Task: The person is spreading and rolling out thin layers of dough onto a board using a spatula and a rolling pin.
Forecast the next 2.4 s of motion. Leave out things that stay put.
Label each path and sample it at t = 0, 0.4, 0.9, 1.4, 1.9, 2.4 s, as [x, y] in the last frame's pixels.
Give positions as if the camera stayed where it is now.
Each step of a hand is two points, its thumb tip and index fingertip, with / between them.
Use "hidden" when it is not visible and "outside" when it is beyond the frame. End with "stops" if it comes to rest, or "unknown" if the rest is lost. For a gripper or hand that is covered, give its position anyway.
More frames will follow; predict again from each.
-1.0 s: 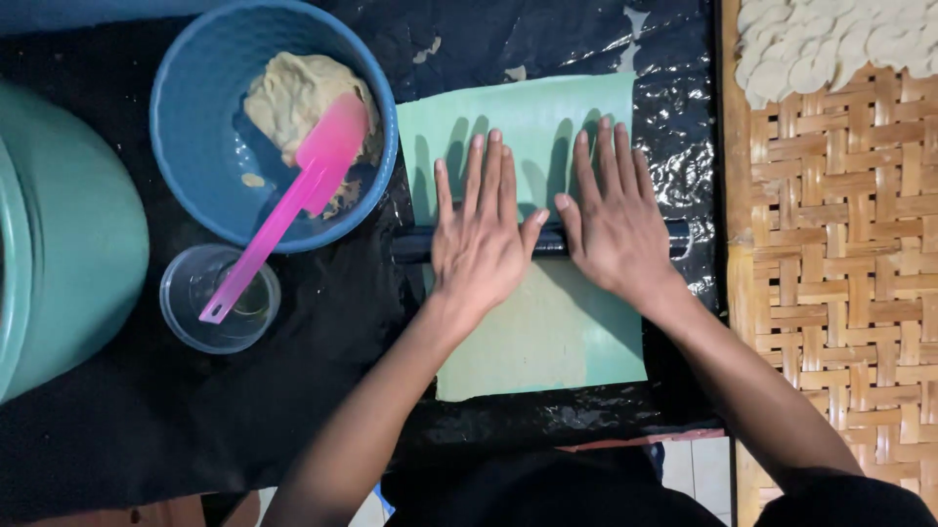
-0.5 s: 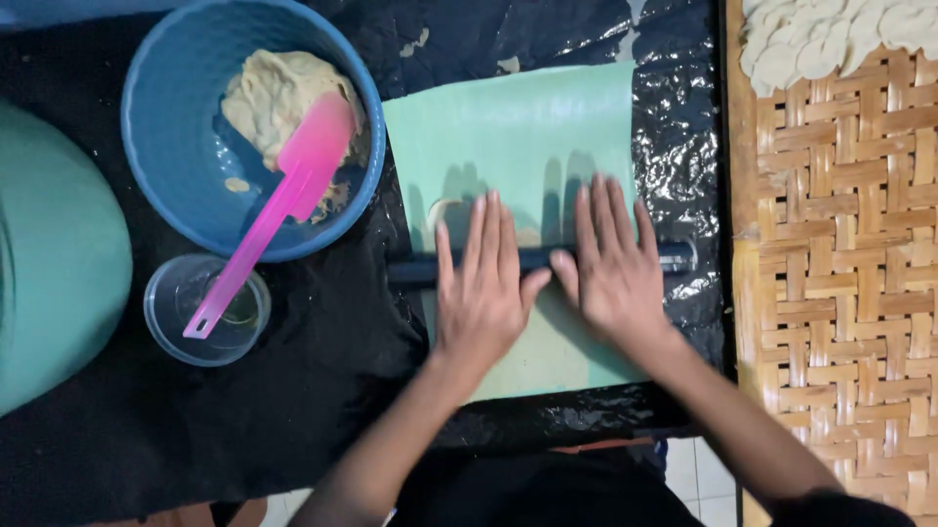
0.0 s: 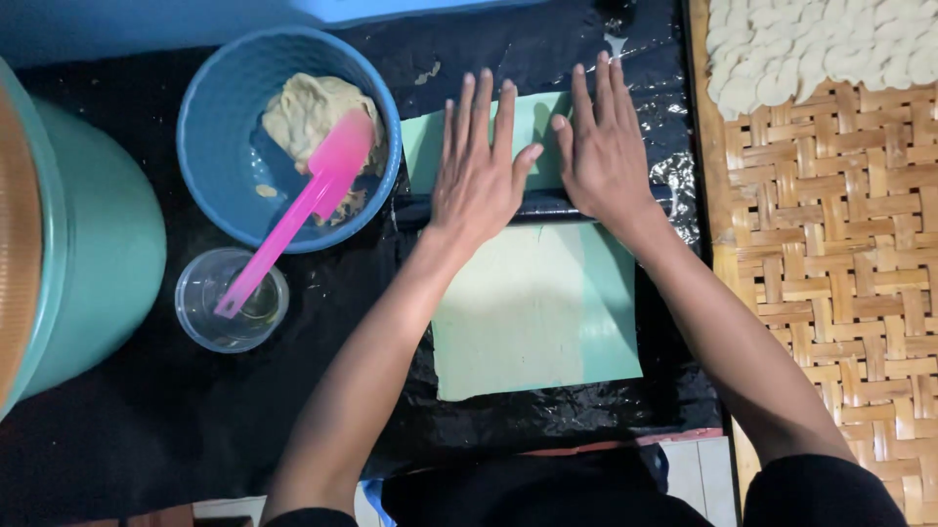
dark rolling pin: [531, 206] [537, 208] [549, 297] [544, 274] [539, 245] [541, 286]
left hand: [537, 146]/[506, 84] [516, 239]/[512, 189] [534, 325]/[515, 276] [534, 276]/[492, 217] [537, 211]/[495, 148] [517, 318]/[487, 261]
right hand: [559, 121]/[582, 71] [578, 111]/[584, 85] [562, 302]/[565, 258] [549, 270]/[562, 212] [545, 200]/[558, 142] [543, 296]/[574, 233]

